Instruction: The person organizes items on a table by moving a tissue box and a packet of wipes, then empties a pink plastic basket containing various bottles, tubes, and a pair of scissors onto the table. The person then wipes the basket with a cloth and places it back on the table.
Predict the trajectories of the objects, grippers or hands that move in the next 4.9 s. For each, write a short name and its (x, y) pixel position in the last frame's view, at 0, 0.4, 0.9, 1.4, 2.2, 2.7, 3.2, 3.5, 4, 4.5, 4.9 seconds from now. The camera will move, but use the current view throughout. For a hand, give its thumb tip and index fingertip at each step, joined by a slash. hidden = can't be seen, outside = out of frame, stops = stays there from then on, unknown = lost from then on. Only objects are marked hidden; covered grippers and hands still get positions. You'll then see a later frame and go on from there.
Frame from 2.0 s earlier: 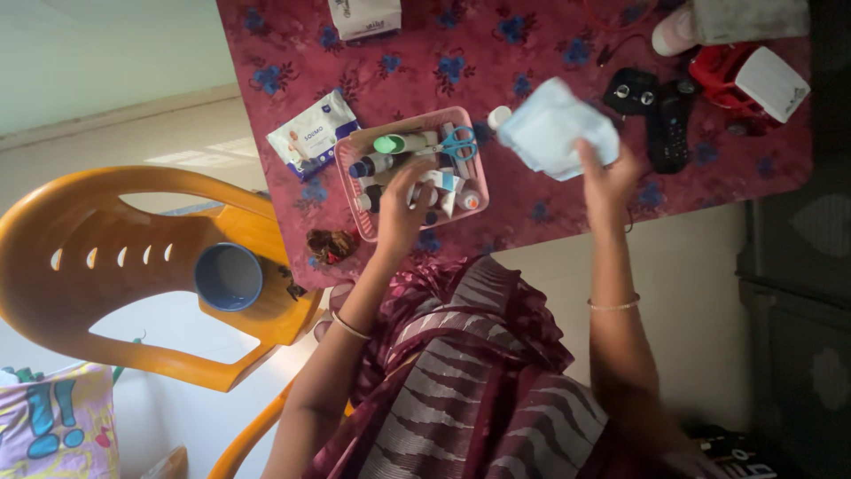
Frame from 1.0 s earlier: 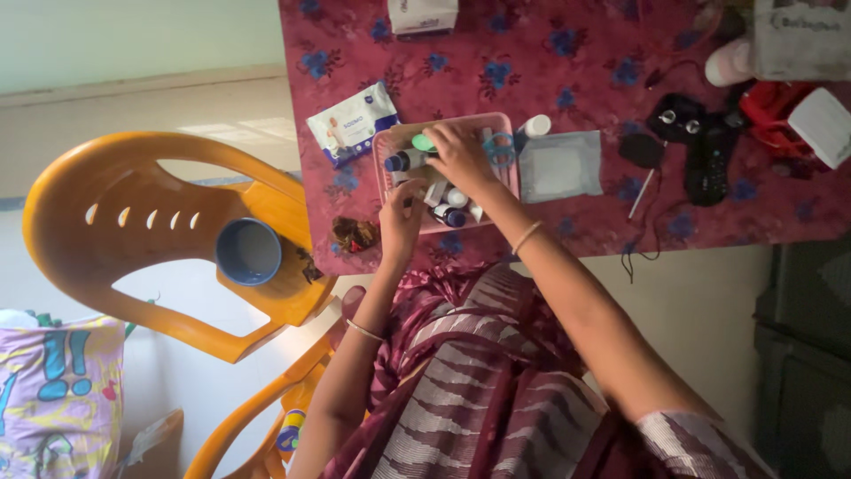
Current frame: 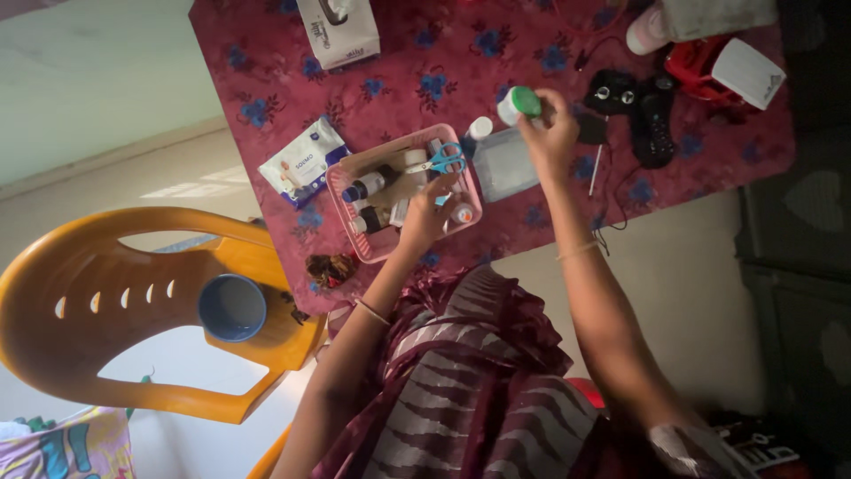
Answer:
white jar with green lid: (520, 105) (512, 108) (500, 111) stops
blue-handled scissors: (440, 161) (440, 161) (431, 163) (481, 171) (554, 162) stops
white and teal tube: (443, 197) (443, 197) (443, 197) (443, 197) (443, 197) (427, 190) (466, 172) (529, 149) (520, 145) (507, 151) (507, 151)
left hand: (458, 199)/(455, 174) (423, 194)/(421, 176) (433, 203)/(434, 183) (430, 214)/(429, 195) (438, 218)/(442, 200) (425, 231)/(427, 207) (464, 196)/(461, 180) (484, 205)/(477, 178) (412, 222)/(390, 193) (396, 245)/(397, 222) (371, 246)/(364, 224)
right hand: (521, 115)/(536, 94) (512, 115)/(525, 96) (431, 162)/(427, 152) (493, 181)/(496, 162) (499, 161)/(505, 152) (434, 189)/(435, 182) (491, 193)/(490, 184) (537, 168)/(542, 164) (526, 156)/(532, 150) (425, 158)/(423, 142) (424, 150)/(421, 131)

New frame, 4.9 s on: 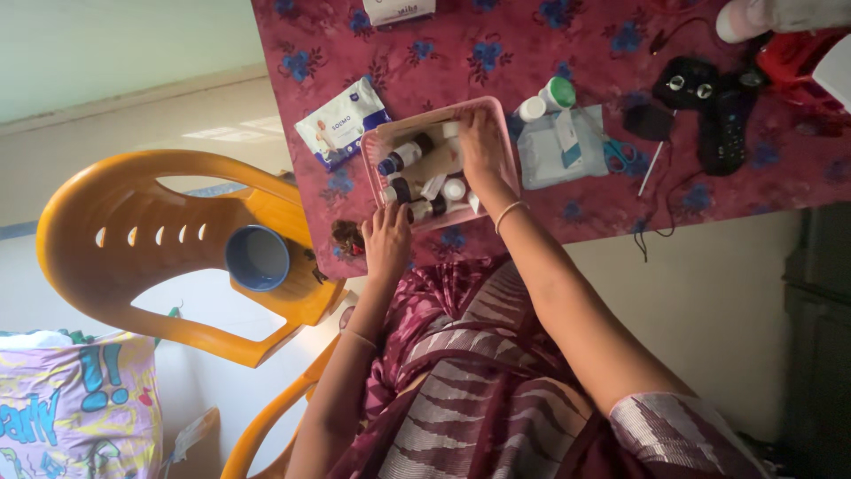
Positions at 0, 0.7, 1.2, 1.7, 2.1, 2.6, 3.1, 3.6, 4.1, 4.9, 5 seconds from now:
long narrow white box: (509, 136) (567, 143) (583, 129) (585, 146) stops
brown paper envelope: (433, 162) (433, 162) (433, 162) (433, 162) (434, 170) (440, 157) (428, 166) (433, 171) (641, 181) (606, 201) (606, 201)
left hand: (405, 227)/(401, 204) (401, 223)/(401, 202) (413, 226)/(412, 206) (427, 219)/(416, 203) (396, 182)/(379, 156) (410, 192)/(390, 158) (424, 182)/(430, 180) (435, 190)/(429, 177) (392, 201)/(393, 191) (392, 186)/(394, 181) (390, 184)/(391, 180)
right hand: (471, 134)/(471, 112) (573, 132)/(584, 117) (578, 123)/(583, 113) (444, 161)/(449, 155) (445, 163)/(451, 148) (455, 172)/(452, 164) (487, 157)/(476, 153) (470, 185)/(471, 178) (631, 203)/(629, 206) (451, 142)/(455, 126) (417, 139)/(411, 115)

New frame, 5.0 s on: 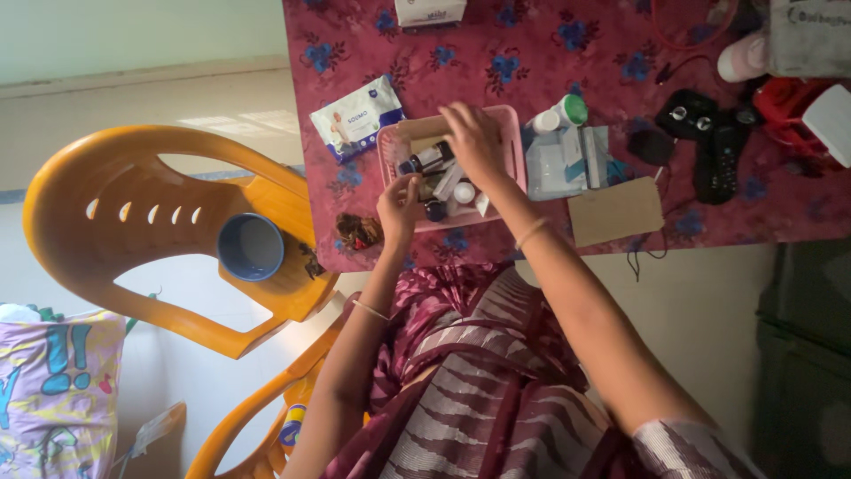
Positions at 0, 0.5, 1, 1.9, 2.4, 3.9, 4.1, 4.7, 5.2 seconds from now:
smaller brown paper envelope: (424, 129) (434, 129) (546, 157) (648, 208) (634, 211) stops
dark bottle with blue cap: (427, 158) (427, 158) (427, 158) (427, 158) (432, 162) (635, 113) (628, 117) (635, 110) (635, 110)
left hand: (416, 180)/(416, 176) (412, 176)/(410, 168) (520, 175)/(518, 171) (553, 225)/(559, 207) (459, 213)/(459, 199) (513, 213)/(515, 200) (504, 213)/(508, 197) (462, 226)/(463, 205) (430, 236)/(384, 206)
right hand: (448, 138)/(445, 113) (459, 131)/(459, 121) (579, 171)/(581, 173) (646, 223)/(686, 221) (465, 161)/(459, 150) (629, 109)/(650, 105) (619, 111)/(655, 101) (467, 162)/(467, 138) (434, 199)/(420, 177)

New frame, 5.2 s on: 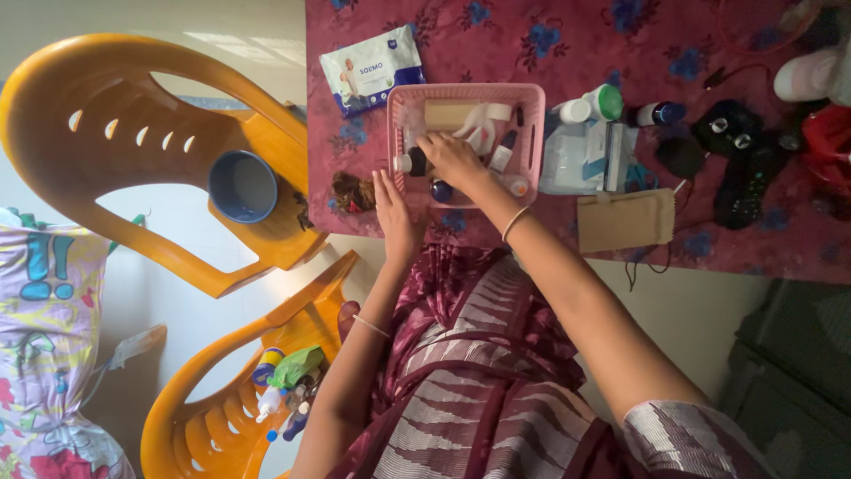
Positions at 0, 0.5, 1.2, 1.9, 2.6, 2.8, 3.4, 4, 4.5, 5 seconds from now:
dark bottle with white cap: (415, 162) (550, 70) (641, 71) (660, 75) stops
small bottle with navy cap: (441, 190) (441, 190) (441, 190) (441, 190) (532, 93) (617, 60) (619, 60) (627, 54) stops
small white bottle: (467, 173) (467, 173) (467, 173) (467, 173) (467, 173) (467, 173) (467, 173) (474, 170) (480, 161) (573, 72)
left hand: (425, 208)/(382, 169) (433, 204)/(386, 166) (438, 203)/(387, 165) (443, 206)/(390, 171) (439, 210)/(391, 171) (442, 213)/(394, 176) (449, 216)/(397, 180) (440, 208)/(391, 170) (446, 202)/(397, 166) (446, 205)/(400, 165)
right hand: (435, 170)/(424, 144) (526, 89)/(555, 59) (620, 84)/(655, 58) (466, 183)/(458, 163) (540, 111)/(552, 79) (624, 69)/(646, 38) (622, 66)/(641, 38) (472, 185)/(470, 151) (486, 168)/(474, 151) (592, 81)/(597, 49)

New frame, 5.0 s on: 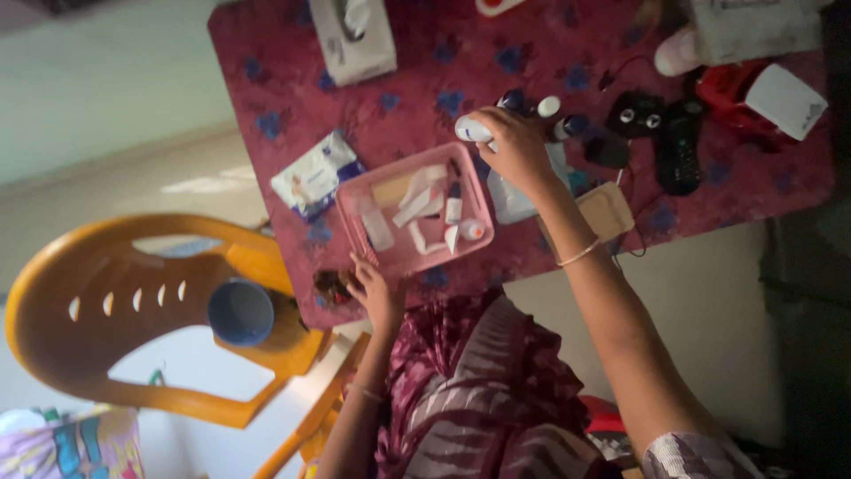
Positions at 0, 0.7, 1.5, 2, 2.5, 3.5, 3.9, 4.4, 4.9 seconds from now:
small white bottle: (473, 130) (483, 119) (493, 107) stops
clear bottle with orange tip: (472, 230) (472, 230) (471, 224) (475, 225) (493, 114) (549, 79) stops
clear plastic bottle: (374, 222) (374, 222) (374, 222) (374, 222) (374, 222) (374, 222) (374, 222) (392, 214) (399, 226)
left hand: (410, 276)/(355, 257) (414, 277)/(356, 260) (415, 267)/(351, 250) (419, 266)/(353, 249) (417, 269)/(353, 247) (420, 270)/(357, 247) (422, 266)/(354, 245) (427, 265)/(363, 243) (425, 264)/(362, 239)
right hand: (481, 141)/(472, 117) (487, 109)/(481, 109) (474, 244)/(465, 228) (481, 236)/(471, 225) (503, 125)/(506, 104) (546, 82)/(551, 68) (417, 173)/(416, 164) (373, 196)/(390, 181) (393, 233)/(392, 216)

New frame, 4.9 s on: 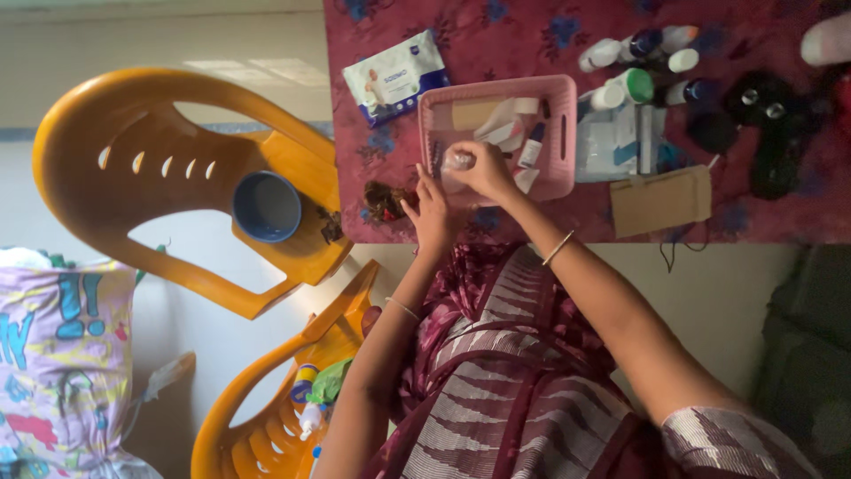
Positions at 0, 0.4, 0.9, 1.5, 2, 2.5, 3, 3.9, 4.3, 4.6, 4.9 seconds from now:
clear plastic bottle: (459, 162) (532, 85) (750, 13) (713, 45) (720, 37) stops
small blue tube: hidden (440, 158) (440, 158) (440, 158) (440, 158) (442, 150) (476, 126) (657, 135) hidden hidden hidden
right hand: (450, 168)/(453, 149) (536, 90)/(548, 63) (747, 14)/outside (702, 48)/(732, 21) (497, 114)/(495, 103) (445, 150)/(452, 129) (487, 140)/(483, 130) (662, 131)/(663, 123) (623, 96)/(627, 90) (512, 117)/(508, 107) (513, 122)/(506, 119)

